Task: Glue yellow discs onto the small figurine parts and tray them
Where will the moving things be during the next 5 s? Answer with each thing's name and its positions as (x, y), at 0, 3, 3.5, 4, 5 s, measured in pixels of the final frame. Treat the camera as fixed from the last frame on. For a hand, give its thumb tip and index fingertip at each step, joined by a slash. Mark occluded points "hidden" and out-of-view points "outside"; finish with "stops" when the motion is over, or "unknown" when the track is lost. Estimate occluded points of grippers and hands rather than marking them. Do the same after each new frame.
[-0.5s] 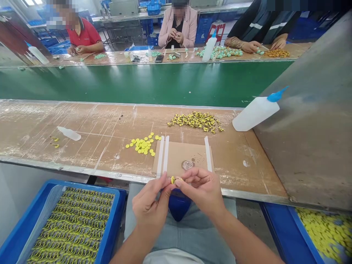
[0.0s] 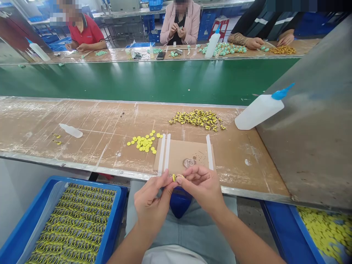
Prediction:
left hand: (172, 183)/(170, 171) outside (65, 225)/(59, 223) (132, 143)/(128, 132) unknown

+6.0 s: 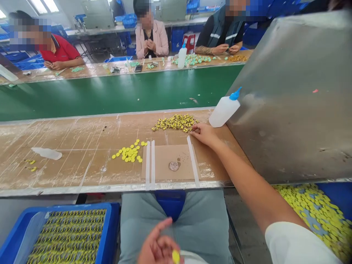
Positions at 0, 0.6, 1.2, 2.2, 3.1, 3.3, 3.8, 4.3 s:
yellow disc: hidden (153, 204) (148, 168) (149, 155) (149, 156) (149, 156) (148, 156) (160, 174)
small yellow and black figurine part: (190, 133) (194, 132) (192, 141) (173, 158) (173, 160) (173, 160) (175, 159) (169, 169)
right hand: (192, 132)/(193, 129) (195, 134)/(196, 133) (192, 142)/(191, 139) (177, 160)/(174, 157) (177, 160)/(172, 157) (177, 161)/(171, 158) (178, 160)/(175, 157) (173, 169)/(174, 164)

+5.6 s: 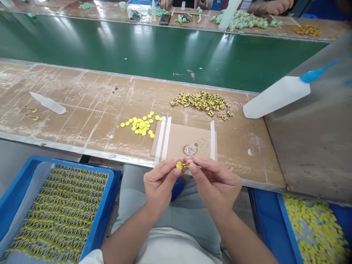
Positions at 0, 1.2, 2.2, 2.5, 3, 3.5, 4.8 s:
yellow disc: (179, 166) (179, 164) (175, 166) (175, 166) (174, 167) (179, 204) (183, 210)
small yellow and black figurine part: (186, 166) (183, 163) (178, 165) (177, 166) (177, 168) (180, 198) (184, 205)
left hand: (178, 171)/(177, 161) (178, 170)/(176, 160) (176, 171)/(174, 161) (176, 172)/(174, 160) (176, 173)/(172, 163) (183, 203)/(175, 190) (183, 215)/(178, 200)
right hand: (192, 167)/(195, 162) (189, 164)/(192, 162) (183, 166)/(184, 163) (183, 166)/(183, 163) (180, 166)/(182, 167) (183, 197)/(185, 195) (186, 205)/(189, 203)

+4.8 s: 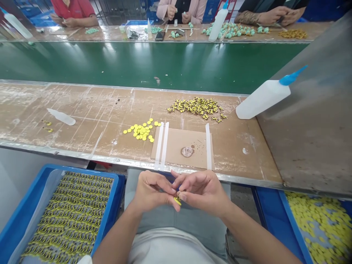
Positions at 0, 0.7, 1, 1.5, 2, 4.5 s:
yellow disc: (178, 202) (180, 193) (180, 192) (178, 175) (175, 174) hidden
small yellow and black figurine part: (178, 197) (181, 189) (181, 189) (180, 172) (177, 172) hidden
left hand: (179, 207)/(173, 193) (184, 198)/(179, 182) (182, 195)/(176, 185) (175, 179)/(169, 169) (172, 179)/(169, 169) (48, 223)/(38, 225)
right hand: (180, 197)/(182, 195) (183, 187)/(184, 185) (181, 186)/(183, 189) (182, 171)/(183, 169) (178, 170)/(180, 170) unknown

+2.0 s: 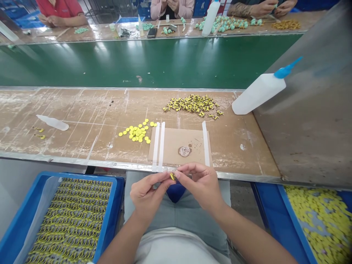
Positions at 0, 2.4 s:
left hand: (170, 181)/(166, 172) (46, 233)/(36, 236)

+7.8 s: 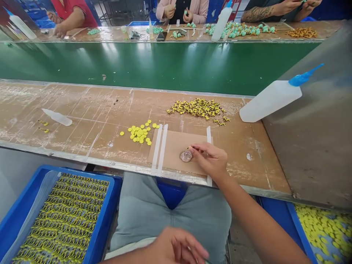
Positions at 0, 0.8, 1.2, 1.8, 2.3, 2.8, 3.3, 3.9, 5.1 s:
yellow disc: hidden (155, 179) (151, 164) (153, 157) (154, 159) (170, 166) (171, 170) stops
small yellow and black figurine part: (188, 148) (186, 150) (190, 150) (187, 150) (190, 150) (182, 164) (176, 169) (175, 170) (173, 171)
left hand: outside/(199, 243) (154, 181)/(154, 173) (152, 167)/(149, 160) (152, 159)/(152, 153) (154, 161)/(152, 155) (168, 168)/(168, 161) (171, 173)/(168, 164) (172, 174)/(169, 165) (171, 175)/(169, 167)
right hand: (192, 149)/(191, 147) (190, 152)/(187, 151) (193, 152)/(190, 148) (191, 152)/(187, 147) (195, 150)/(194, 146) (188, 165)/(189, 160) (182, 170)/(181, 165) (182, 171)/(181, 167) (179, 172)/(178, 170)

